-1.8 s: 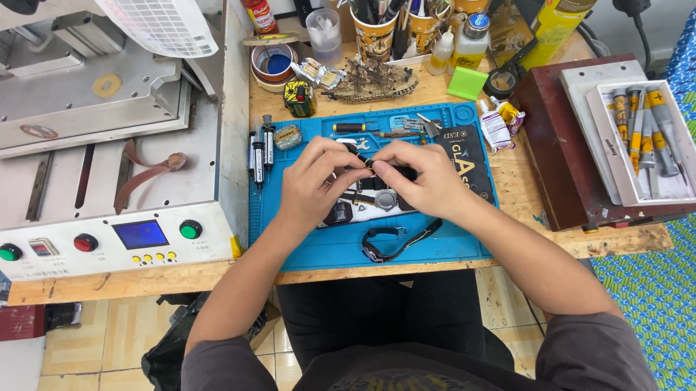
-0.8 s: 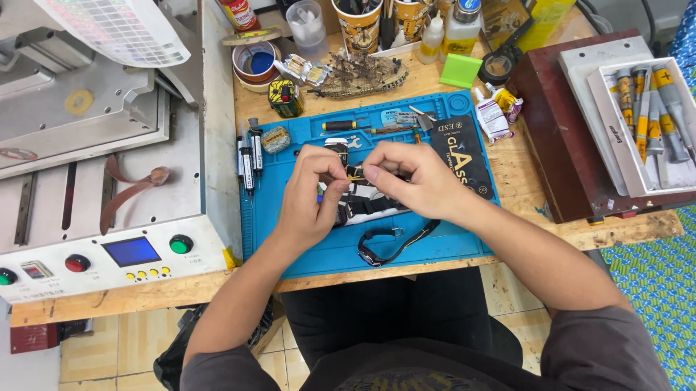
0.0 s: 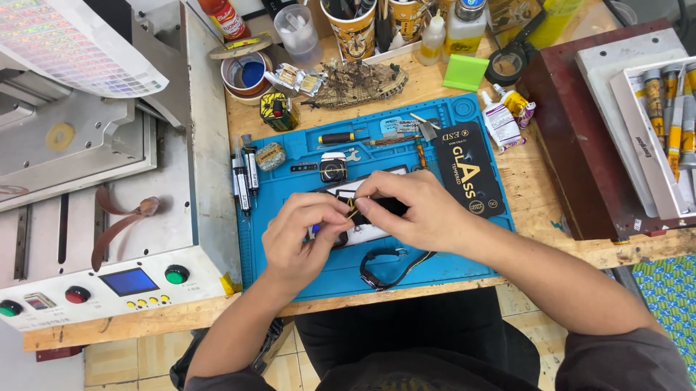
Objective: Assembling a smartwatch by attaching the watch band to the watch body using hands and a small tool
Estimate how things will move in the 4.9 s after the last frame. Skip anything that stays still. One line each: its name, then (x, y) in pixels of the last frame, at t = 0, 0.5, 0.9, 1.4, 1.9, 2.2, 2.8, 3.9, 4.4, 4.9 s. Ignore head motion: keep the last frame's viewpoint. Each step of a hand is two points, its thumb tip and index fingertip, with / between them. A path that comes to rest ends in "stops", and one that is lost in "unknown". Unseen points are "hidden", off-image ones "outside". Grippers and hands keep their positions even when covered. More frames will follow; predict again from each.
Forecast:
black smartwatch with strap: (378, 204) (379, 204) (380, 201) (381, 201) (380, 203) (384, 207) (380, 213) (363, 203) (367, 203) (370, 205)
yellow rubber band: (352, 209) (352, 209) (352, 195) (352, 194) (350, 199) (351, 206) (339, 213) (344, 194) stops
left hand: (348, 216)/(344, 217) (350, 216)/(341, 209) (361, 212)/(351, 203) (348, 199)/(352, 199) (345, 205)/(348, 207) (348, 213)/(350, 213) (313, 213)/(311, 216) (341, 203)/(340, 200) (345, 203)/(335, 202) (339, 204)/(336, 203)
right hand: (363, 197)/(355, 204) (364, 197)/(358, 203) (365, 195)/(360, 198) (363, 197)/(357, 195) (363, 198)/(355, 204) (361, 202)/(355, 212) (353, 213)/(348, 219) (360, 202)/(346, 200) (362, 206)/(344, 197) (361, 204)/(347, 194)

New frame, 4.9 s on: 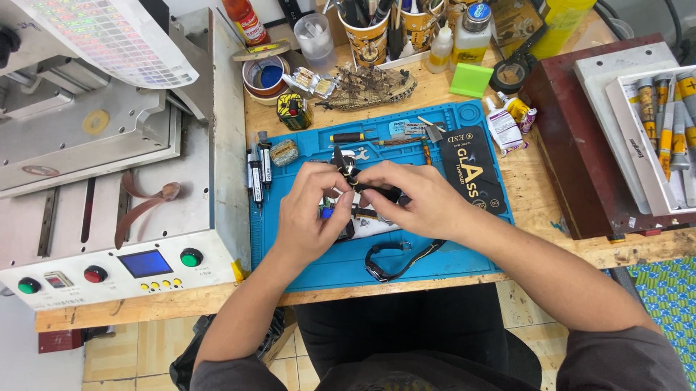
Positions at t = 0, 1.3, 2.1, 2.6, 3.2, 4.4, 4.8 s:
black smartwatch with strap: (378, 192) (377, 203) (373, 198) (386, 178) (381, 181) (400, 180) (385, 190)
yellow rubber band: (353, 181) (356, 181) (359, 181) (373, 161) (366, 174) (390, 175) (368, 184)
left hand: (349, 190)/(347, 189) (356, 190)/(357, 187) (360, 203)/(361, 201) (347, 191)/(356, 181) (352, 236)/(358, 249) (359, 204)/(362, 198) (353, 203)/(355, 195)
right hand: (370, 192)/(358, 181) (369, 189)/(358, 212) (368, 190)/(365, 206) (378, 169)/(376, 182) (369, 184)/(370, 199) (392, 182)/(395, 193) (365, 190)/(372, 185)

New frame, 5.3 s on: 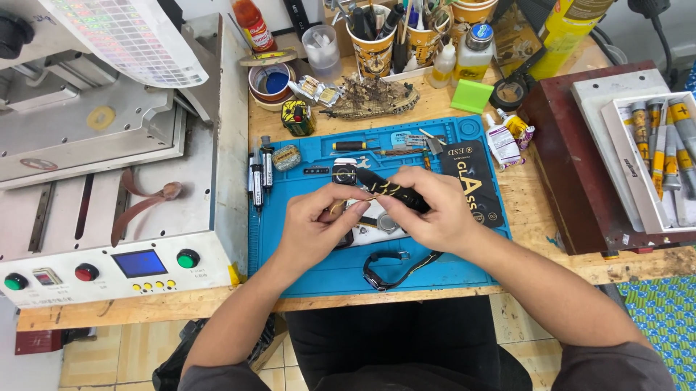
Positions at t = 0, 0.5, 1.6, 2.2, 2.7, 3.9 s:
black smartwatch with strap: (398, 194) (397, 194) (408, 185) (424, 164) (390, 190) (432, 179)
yellow rubber band: (384, 189) (382, 189) (397, 177) (424, 143) (377, 182) hidden
left hand: (362, 205)/(366, 196) (360, 207)/(362, 194) (362, 202)/(369, 192) (366, 214)/(388, 201) (328, 205)/(337, 188) (269, 359)/(278, 368)
right hand: (382, 192)/(386, 193) (376, 193)/(383, 188) (386, 189)/(390, 187) (410, 155)/(409, 156) (374, 200)/(374, 197) (410, 153)/(407, 157)

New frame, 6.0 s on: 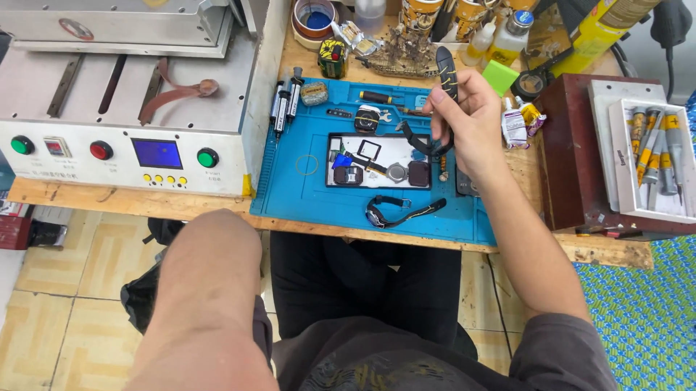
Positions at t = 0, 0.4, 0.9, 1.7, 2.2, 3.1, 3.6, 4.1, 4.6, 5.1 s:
black smartwatch with strap: (440, 117) (442, 120) (443, 108) (447, 114) (433, 114) (419, 109) (415, 109) (416, 109) (415, 118) (393, 124)
yellow rubber band: (448, 79) (449, 74) (450, 71) (449, 74) (427, 81) (414, 82) (413, 86) (412, 88) stops
right hand: (432, 87)/(439, 90) (436, 86)/(442, 85) (437, 83)/(439, 81) (436, 81)/(435, 85) (423, 92)/(418, 98) (419, 98)/(416, 75) (424, 96)/(426, 88) (421, 96)/(427, 90) (419, 98)/(425, 95) (416, 102)/(420, 101)

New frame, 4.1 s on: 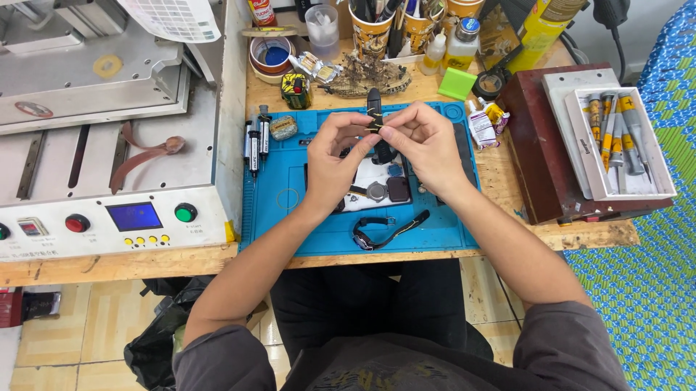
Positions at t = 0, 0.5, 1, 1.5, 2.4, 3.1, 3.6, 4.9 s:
black smartwatch with strap: (382, 143) (382, 152) (361, 160) (354, 159) (362, 150) (364, 151) (372, 150) (401, 163)
yellow rubber band: (374, 124) (378, 126) (378, 126) (380, 124) (374, 122) (371, 122) (379, 121) (385, 140)
left hand: (377, 135)/(368, 118) (373, 139)/(368, 122) (368, 138)/(373, 126) (368, 137)/(373, 125) (363, 125)/(358, 112) (359, 124)/(351, 106) (368, 131)/(359, 110) (379, 144)/(371, 144)
right hand: (385, 129)/(389, 123) (382, 133)/(388, 130) (380, 137)/(384, 136) (390, 129)/(396, 128) (389, 132)/(385, 116) (378, 133)/(374, 129) (385, 128)/(382, 136) (390, 125)/(389, 141)

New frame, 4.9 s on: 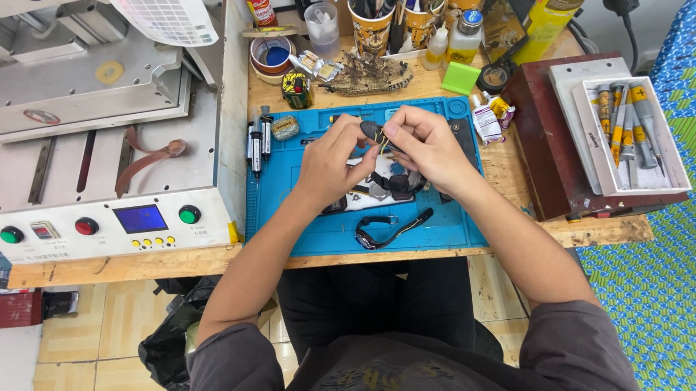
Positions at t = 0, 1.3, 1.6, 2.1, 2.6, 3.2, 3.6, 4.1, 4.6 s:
black smartwatch with strap: (400, 163) (399, 162) (400, 162) (396, 168) (404, 158) (392, 154) (384, 155) (377, 151) (372, 153)
yellow rubber band: (383, 139) (381, 136) (379, 141) (377, 147) (382, 130) (375, 124) (368, 126) (365, 123) (371, 127)
left hand: (377, 144)/(370, 144) (379, 149)/(375, 148) (371, 148)/(369, 149) (362, 139)/(362, 135) (363, 137)/(364, 133) (366, 143)/(362, 138) (364, 132)/(355, 126) (362, 130)/(358, 125) (365, 132)/(361, 126)
right hand: (388, 124)/(388, 141) (386, 123)/(385, 140) (387, 124)/(388, 140) (384, 131)/(385, 147) (395, 117)/(391, 133) (382, 137)/(380, 126) (377, 138)/(373, 124) (387, 131)/(372, 125) (384, 132)/(373, 126)

